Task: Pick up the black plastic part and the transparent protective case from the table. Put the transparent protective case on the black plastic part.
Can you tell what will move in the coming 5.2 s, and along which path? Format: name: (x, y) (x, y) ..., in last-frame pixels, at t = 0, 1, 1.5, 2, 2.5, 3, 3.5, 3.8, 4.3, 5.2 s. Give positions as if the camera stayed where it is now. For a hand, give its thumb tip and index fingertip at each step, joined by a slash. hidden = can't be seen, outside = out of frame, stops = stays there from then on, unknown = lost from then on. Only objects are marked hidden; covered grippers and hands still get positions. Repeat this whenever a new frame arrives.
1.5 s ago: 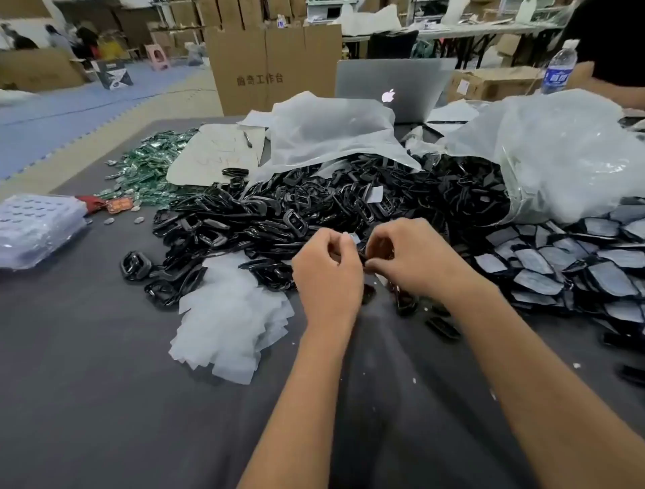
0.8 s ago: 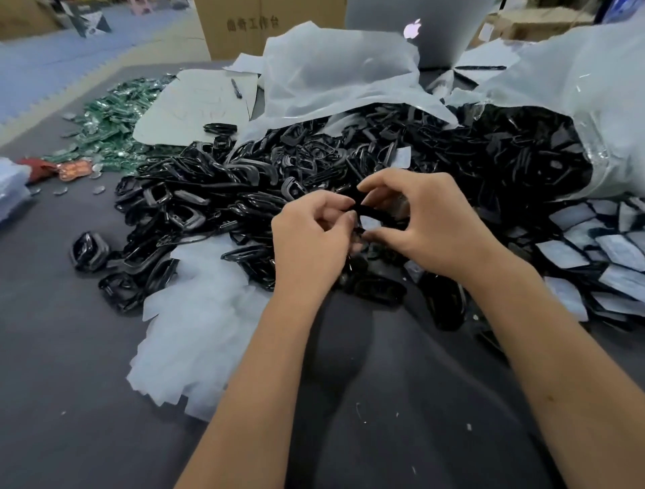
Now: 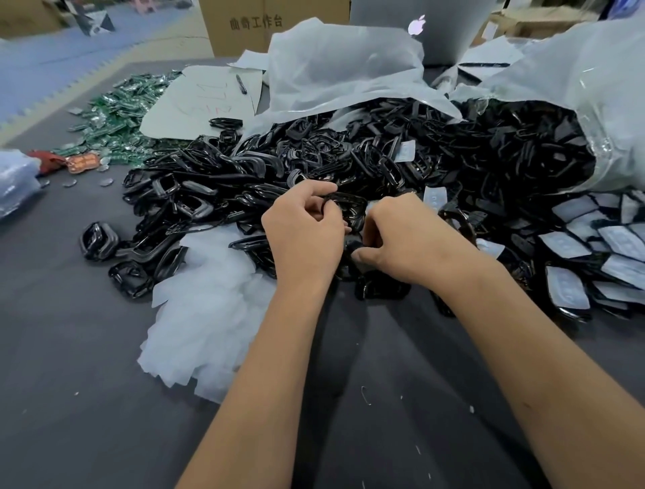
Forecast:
black plastic frame: (345, 210) (343, 210) (355, 218) (366, 225) (371, 219) (370, 222) (298, 167) (297, 166) (314, 181) (354, 208)
black plastic cover plate: hidden (390, 243) (379, 224) (376, 226) (377, 218) (377, 221) (302, 167) (302, 166) (318, 181) (359, 206)
small bunch of translucent cases: hidden hidden hidden hidden hidden hidden (279, 315) (283, 303) (337, 274) (362, 280)
left hand: (323, 208)/(337, 190) (330, 220)/(338, 194) (337, 228)/(350, 203) (367, 228)/(366, 215) (367, 226)/(364, 215) (365, 227)/(358, 222) (290, 178)/(274, 176) (289, 177)/(275, 176) (308, 188)/(291, 186) (347, 211)/(352, 199)
right hand: (350, 254)/(371, 243) (377, 246)/(389, 238) (399, 216)/(388, 216) (388, 221)/(391, 225) (381, 223)/(388, 220) (378, 223)/(396, 218) (269, 337)/(262, 291) (297, 286)/(297, 294) (369, 259)/(344, 248) (403, 217)/(385, 208)

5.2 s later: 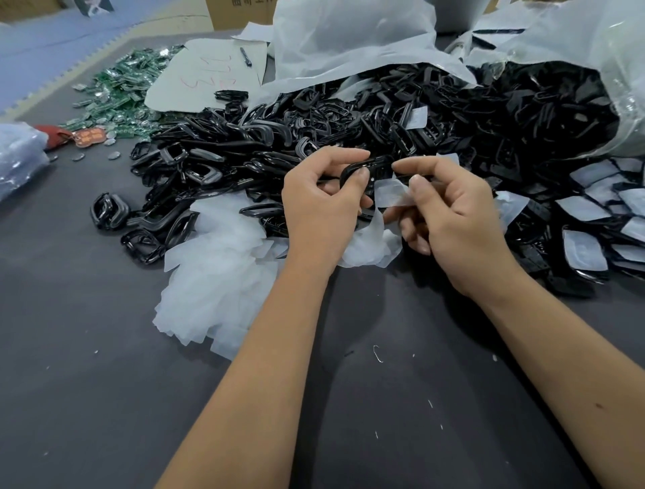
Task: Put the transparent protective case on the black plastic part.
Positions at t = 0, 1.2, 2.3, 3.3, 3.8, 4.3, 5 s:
black plastic frame: (366, 171) (364, 178) (388, 181) (391, 185) (398, 187) (389, 189) (392, 164)
black plastic cover plate: (371, 169) hidden hidden hidden hidden hidden (394, 165)
translucent protective case: (393, 193) (397, 177) (391, 186) (392, 184) (397, 187) (389, 191) hidden
left hand: (359, 175)/(363, 162) (357, 185)/(370, 164) (367, 193)/(389, 167) (376, 187)/(388, 169) (385, 190)/(396, 171) (379, 194)/(386, 174) (372, 167)/(380, 166)
right hand: (417, 179)/(398, 170) (406, 197)/(392, 168) (400, 177)/(410, 193) (402, 178)/(418, 174) (405, 183)/(415, 186) (407, 181)/(411, 175) (407, 176)/(397, 181)

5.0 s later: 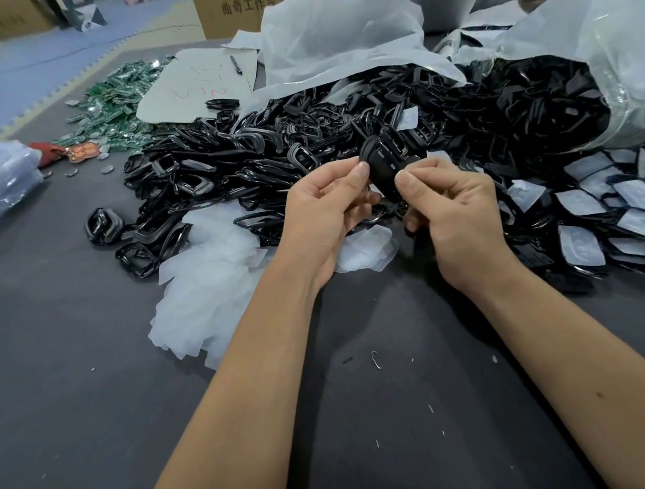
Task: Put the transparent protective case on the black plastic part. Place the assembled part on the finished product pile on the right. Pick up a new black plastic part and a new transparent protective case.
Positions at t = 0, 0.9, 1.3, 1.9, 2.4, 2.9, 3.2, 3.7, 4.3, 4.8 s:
black plastic frame: (382, 166) (374, 177) (379, 180) (516, 164) outside hidden hidden hidden hidden hidden
black plastic cover plate: (385, 167) (377, 177) (382, 180) (519, 162) hidden hidden hidden hidden hidden hidden
black plastic frame: hidden hidden hidden hidden hidden (423, 215) (364, 178) (375, 169) (388, 164) (383, 174)
black plastic cover plate: hidden hidden hidden hidden hidden hidden (397, 177) (389, 166) (395, 164) (388, 177)
left hand: (362, 171)/(371, 169) (357, 177)/(370, 179) (359, 178)/(372, 180) (492, 172)/(493, 172) (633, 194)/(620, 199) (429, 226)/(421, 207) (362, 164)/(352, 151) (365, 157)/(369, 162) (374, 166)/(373, 165) (371, 144)/(372, 168)
right hand: (398, 178)/(388, 184) (396, 189)/(392, 171) (401, 193)/(392, 166) (514, 181)/(527, 165) outside/(633, 198) (463, 185)/(436, 187) (395, 172)/(390, 174) (400, 165)/(393, 163) (395, 165)/(394, 168) (390, 187)/(381, 155)

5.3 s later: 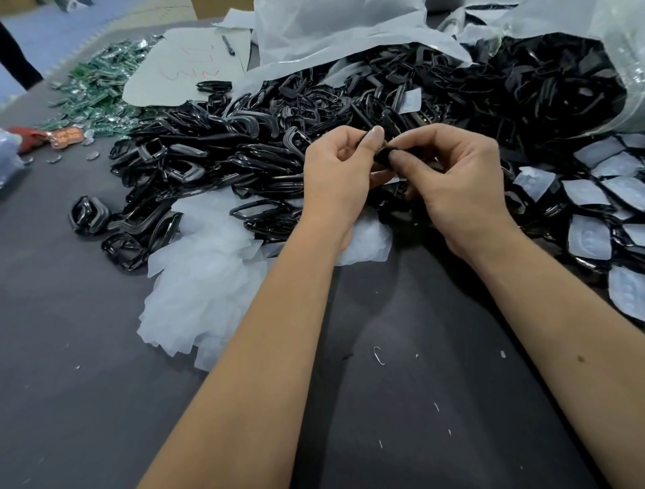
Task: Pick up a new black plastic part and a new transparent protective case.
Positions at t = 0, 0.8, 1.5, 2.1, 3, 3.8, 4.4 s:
black plastic frame: (379, 154) (351, 143) (361, 149) (364, 133) (349, 136) (365, 150) (370, 164)
black plastic cover plate: (385, 156) (397, 147) (400, 145) (415, 130) (395, 142) (377, 144) (376, 162)
left hand: (374, 136)/(380, 153) (364, 160)/(361, 112) (359, 174)/(356, 135) (381, 168)/(371, 153) (373, 159)/(358, 160) (360, 169)/(355, 151) (350, 176)/(382, 164)
right hand: (391, 155)/(393, 147) (398, 155)/(406, 146) (392, 161)/(399, 150) (403, 140)/(425, 151) (408, 132)/(415, 157) (397, 148)/(398, 136) (381, 153)/(392, 152)

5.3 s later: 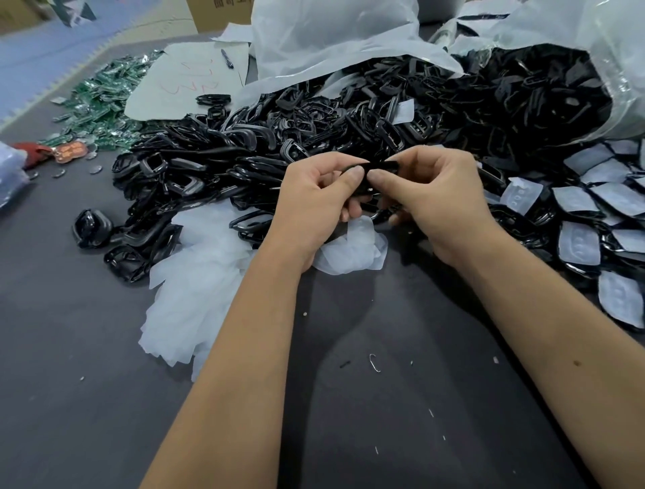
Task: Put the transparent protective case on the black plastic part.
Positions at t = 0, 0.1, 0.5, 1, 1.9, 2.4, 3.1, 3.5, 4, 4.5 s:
black plastic frame: (371, 171) (369, 175) (367, 178) (329, 152) (352, 166) (374, 168) (372, 172) stops
black plastic cover plate: (377, 169) (375, 172) (373, 176) (332, 152) hidden hidden hidden hidden hidden hidden
translucent protective case: hidden hidden hidden (352, 231) (372, 169) (378, 173) stops
left hand: (353, 177)/(367, 171) (359, 182)/(373, 173) (354, 184)/(367, 183) (317, 155)/(324, 153) (370, 166)/(379, 159) (357, 163)/(390, 156) (369, 171)/(389, 158) (368, 172)/(390, 161) (363, 172)/(389, 164) (351, 165)/(384, 162)
right hand: (369, 174)/(382, 176) (371, 178)/(386, 181) (377, 183)/(382, 184) (335, 227)/(369, 219) (377, 158)/(387, 161) (389, 155)/(397, 162) (389, 152)/(397, 163) (387, 160)/(395, 169) (381, 160)/(399, 170) (383, 171)/(386, 167)

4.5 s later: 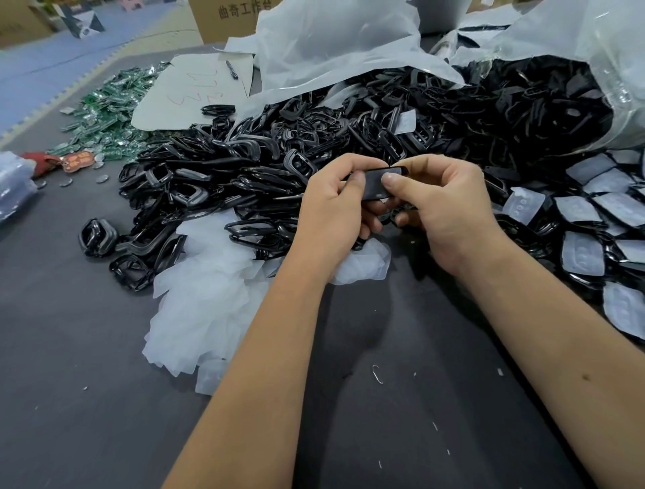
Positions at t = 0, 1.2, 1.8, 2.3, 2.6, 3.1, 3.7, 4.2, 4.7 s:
black plastic frame: (376, 184) (385, 180) (378, 184) (371, 189) (364, 184) (362, 163) (363, 172) (367, 171) (368, 183)
translucent protective case: (376, 184) (386, 181) (379, 184) (372, 188) (360, 182) hidden hidden hidden (364, 182)
left hand: (354, 175)/(386, 172) (371, 184)/(384, 175) (366, 185)/(377, 177) (350, 192)/(375, 182) (332, 166)/(362, 180) (347, 160)/(363, 168) (348, 167)/(361, 175) (355, 166)/(366, 175) (343, 160)/(351, 182)
right hand: (385, 181)/(388, 177) (397, 173)/(392, 171) (398, 166)/(389, 182) (385, 179)/(388, 169) (375, 194)/(373, 182) (380, 179)/(373, 171) (380, 186)/(375, 175) (385, 189)/(381, 157) (396, 179)/(374, 172)

